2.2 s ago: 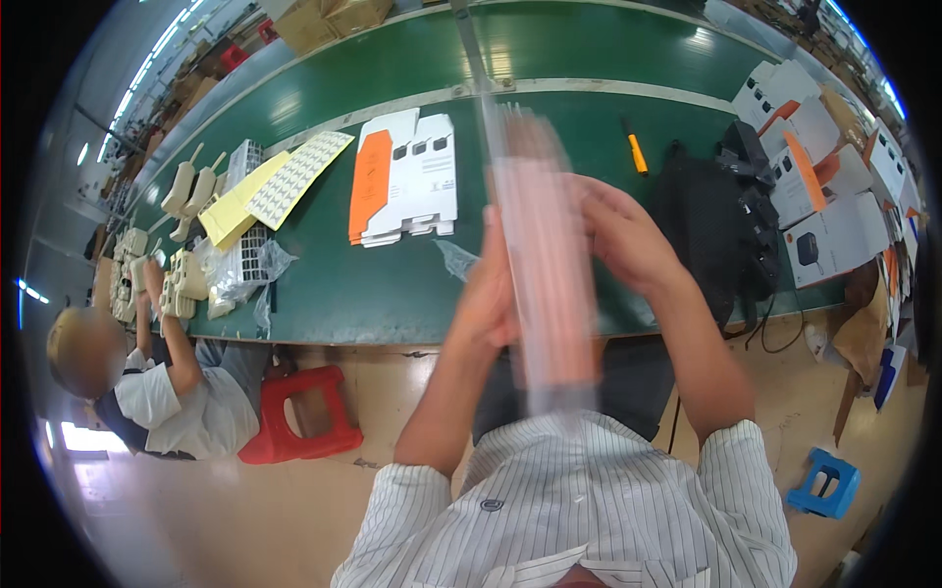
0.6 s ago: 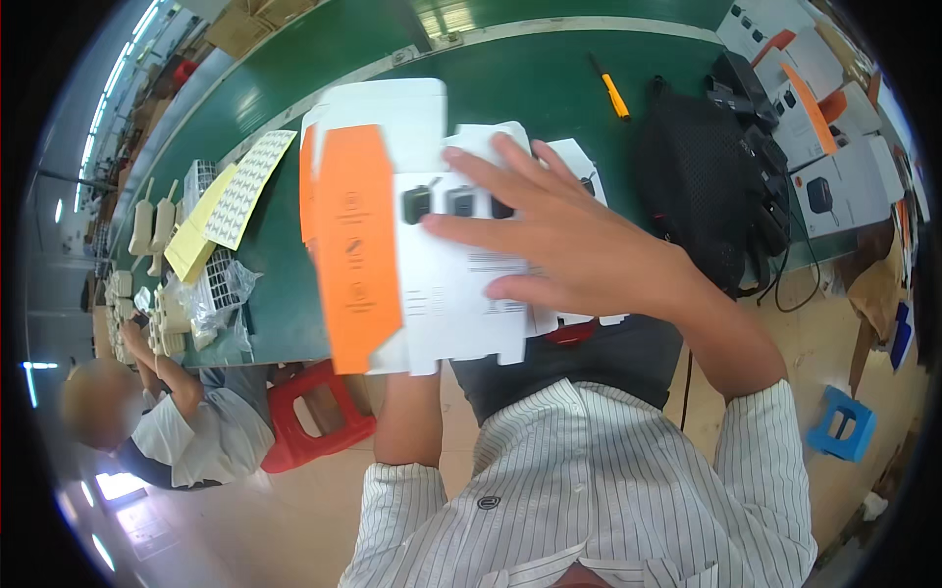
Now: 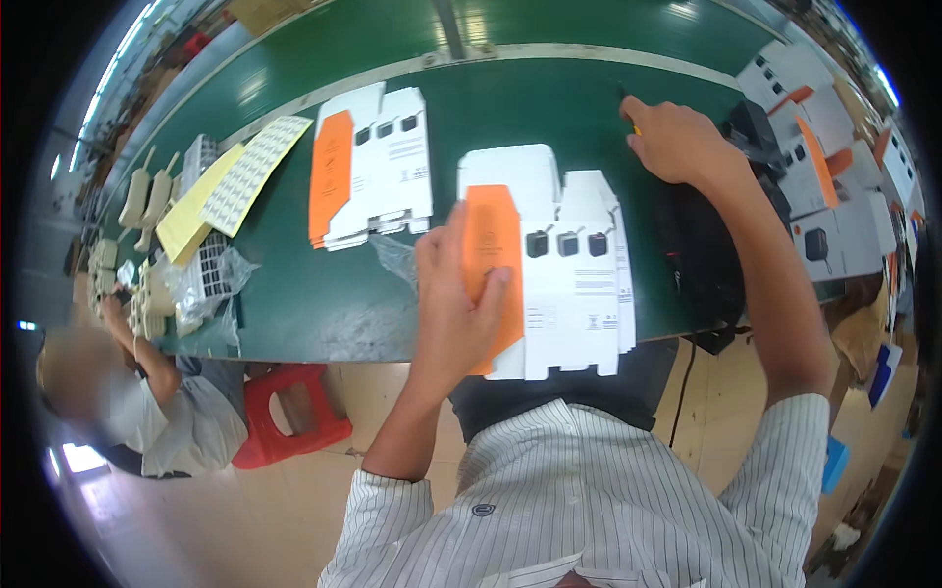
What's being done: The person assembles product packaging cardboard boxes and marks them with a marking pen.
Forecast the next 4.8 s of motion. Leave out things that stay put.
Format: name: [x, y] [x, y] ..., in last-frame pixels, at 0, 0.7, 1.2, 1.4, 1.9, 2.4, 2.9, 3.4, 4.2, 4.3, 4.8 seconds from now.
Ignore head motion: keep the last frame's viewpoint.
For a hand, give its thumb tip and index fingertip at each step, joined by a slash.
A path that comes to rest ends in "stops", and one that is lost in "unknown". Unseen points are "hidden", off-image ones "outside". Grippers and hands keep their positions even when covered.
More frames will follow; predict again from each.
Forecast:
flat orange and white carton: [542, 272] [546, 268] [540, 261] [540, 260] [540, 259] [536, 259] [543, 260] [353, 138] [366, 161] stops
yellow and black marking pen: [633, 121] [669, 243] [622, 323] [615, 328] [616, 323] [625, 321] [645, 308] [653, 317] [628, 310] [627, 308] [674, 302]
left hand: [497, 274]/[465, 213] [544, 377]/[540, 272] [552, 374]/[538, 275] [553, 375]/[538, 277] [557, 372]/[540, 275] [557, 372]/[538, 274] [552, 369]/[533, 270] [343, 214]/[312, 139] [549, 369]/[536, 288] [550, 367]/[536, 288] [542, 359]/[514, 259]
right hand: [638, 134]/[637, 116] [768, 250]/[703, 249] [584, 342]/[580, 320] [581, 338]/[582, 317] [576, 336]/[590, 322] [584, 333]/[599, 321] [631, 288]/[628, 258] [616, 297]/[614, 261] [583, 320]/[593, 304] [583, 320]/[594, 304] [632, 298]/[641, 277]

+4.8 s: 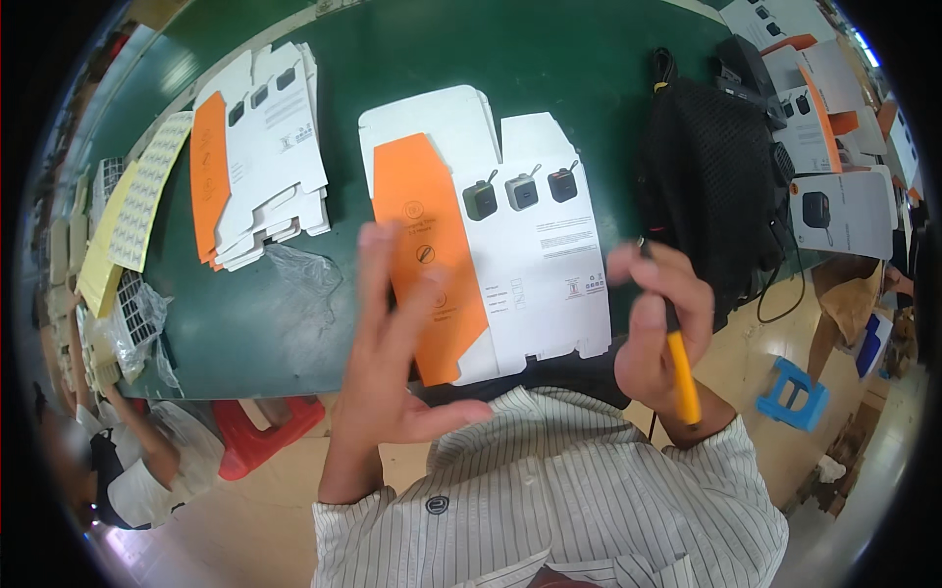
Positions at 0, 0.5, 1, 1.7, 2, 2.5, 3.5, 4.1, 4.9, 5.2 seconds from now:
flat orange and white carton: [483, 235] [489, 218] [234, 139] [260, 154] [260, 154] [260, 154] hidden hidden hidden hidden
flat orange and white carton: hidden hidden [481, 244] [479, 235] [482, 232] [478, 234] [221, 127] [256, 155] stops
yellow and black marking pen: [674, 341] [627, 326] [615, 305] [598, 334] [599, 337] [609, 339] [645, 310] [582, 344] [645, 358] [596, 306]
left hand: [492, 390]/[437, 268] [454, 330]/[355, 256] [174, 197]/[166, 164] [511, 379]/[486, 276] [512, 383]/[486, 277] [510, 380]/[486, 279] [165, 210]/[123, 163] [505, 383]/[474, 275] [505, 391]/[471, 279] [505, 385]/[455, 261]
right hand: [607, 300]/[619, 273] [570, 297]/[605, 245] [559, 302]/[572, 244] [542, 322]/[546, 304] [543, 319]/[548, 302] [550, 314]/[557, 293] [579, 304]/[599, 226] [534, 327]/[530, 309] [571, 340]/[576, 327] [556, 288]/[584, 230]

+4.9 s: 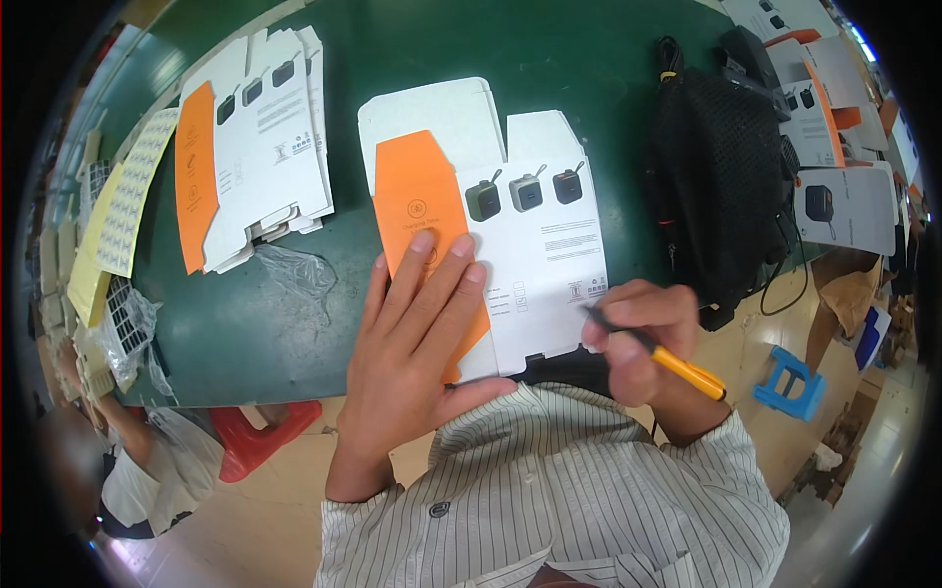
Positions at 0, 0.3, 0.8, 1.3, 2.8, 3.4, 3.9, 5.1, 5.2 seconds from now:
flat orange and white carton: [483, 235] [478, 234] [494, 223] [213, 110] [243, 144] [243, 144] hidden hidden hidden
flat orange and white carton: hidden hidden hidden [487, 247] [487, 229] [514, 193] [239, 136] [244, 144] [244, 144]
yellow and black marking pen: [659, 354] [603, 297] [610, 285] [664, 308] [655, 335] [669, 326] [584, 297] [620, 344] [620, 345]
left hand: [512, 389]/[477, 273] [513, 382]/[461, 254] [480, 317]/[399, 235] [148, 195]/[110, 158] [522, 383]/[491, 273] [485, 362]/[334, 279] [195, 206]/[163, 178] [530, 383]/[502, 276] unknown
right hand: [584, 337]/[589, 323] [565, 281]/[594, 221] [564, 281]/[602, 224] [600, 302]/[620, 230] [593, 303]/[599, 286] [614, 308]/[662, 244] [543, 329]/[568, 238] [563, 328]/[574, 312] [563, 329]/[574, 313]

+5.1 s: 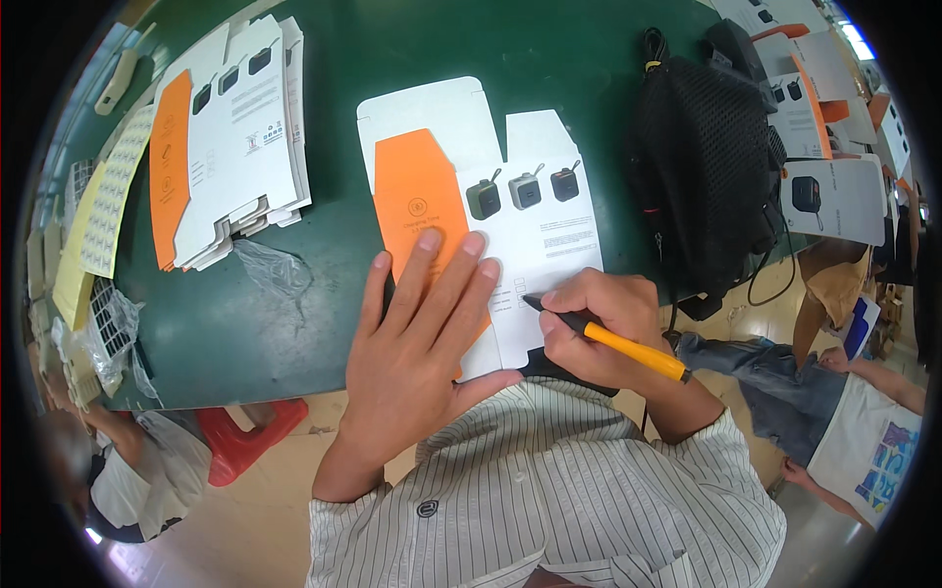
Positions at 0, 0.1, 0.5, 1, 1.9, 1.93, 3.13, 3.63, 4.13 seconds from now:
flat orange and white carton: [480, 232] [479, 232] [475, 233] [512, 251] [196, 118] [196, 115] [221, 133] [229, 132] [250, 120]
yellow and black marking pen: [605, 337] [605, 338] [625, 337] [681, 340] [553, 237] stops
assembled orange and white box: [798, 112] [798, 112] [798, 112] [798, 112] [798, 112] [798, 112] [782, 91] [818, 41] hidden
right hand: [546, 321]/[557, 305] [546, 322]/[557, 306] [577, 314]/[582, 285] [598, 332]/[635, 255] [547, 192]/[527, 135] [545, 196]/[523, 138] [776, 87]/[798, 71] [820, 59]/[843, 46] unknown

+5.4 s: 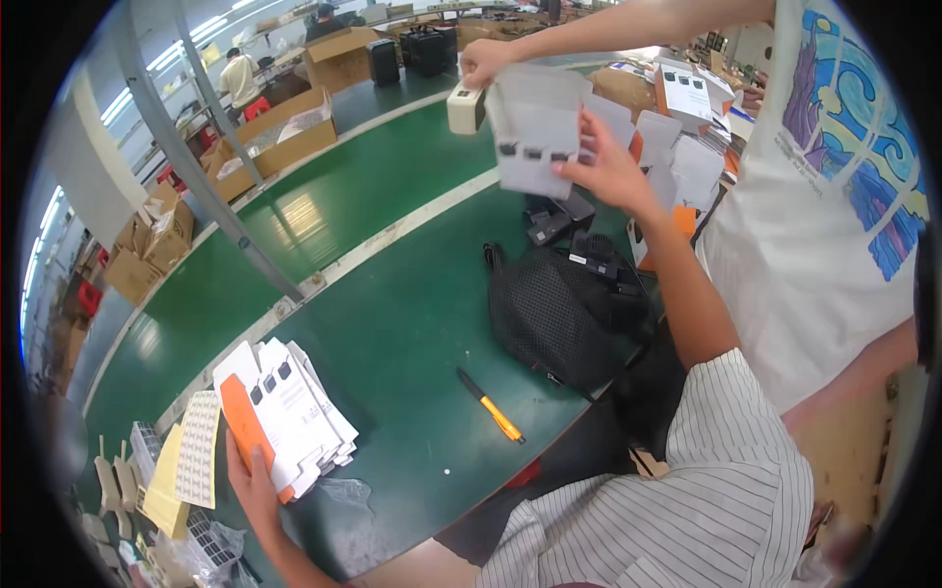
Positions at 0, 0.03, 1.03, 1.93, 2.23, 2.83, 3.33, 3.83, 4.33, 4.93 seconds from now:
flat orange and white carton: [274, 415] [273, 414] [273, 417] [264, 410] [258, 414] [263, 426] [290, 408] [258, 413] [252, 421] [251, 395]
assembled orange and white box: [539, 140] [546, 138] [601, 169] stops
assembled orange and white box: [662, 228] [662, 228] [662, 228] [677, 225] [661, 221] [647, 216] [657, 206] stops
left hand: [253, 448]/[232, 430] [252, 449]/[232, 431] [250, 448]/[232, 430] [246, 440]/[232, 424] [239, 440]/[229, 423] [242, 455]/[227, 431] [237, 446]/[234, 432] [234, 448]/[231, 429] [219, 449]/[223, 435] [384, 422]/[356, 387]
right hand: [551, 172]/[566, 120] [559, 161]/[579, 113] [601, 186]/[633, 156] [666, 243]/[711, 220] [644, 252]/[675, 230] [646, 227]/[663, 215] [512, 332]/[484, 251] [274, 440]/[305, 384] [267, 437]/[290, 397] [770, 500]/[745, 525]

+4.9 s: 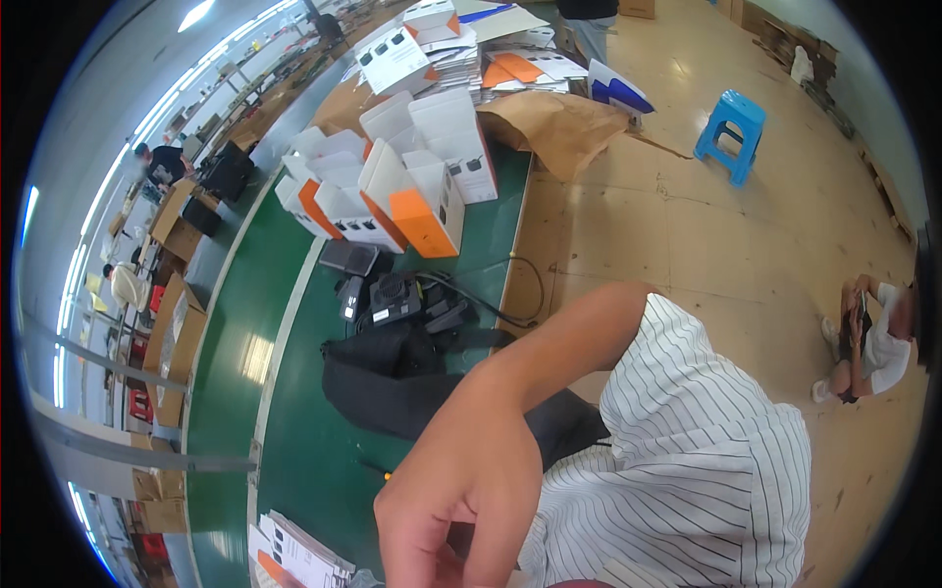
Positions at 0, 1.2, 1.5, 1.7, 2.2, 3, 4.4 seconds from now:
left hand: [341, 528]/[316, 512] [429, 496]/[388, 483] stops
right hand: outside [551, 71]/[574, 66] [552, 71]/[575, 75] [547, 72]/[566, 83] [543, 55]/[541, 64] [543, 59]/[540, 68] [533, 36]/[530, 47]

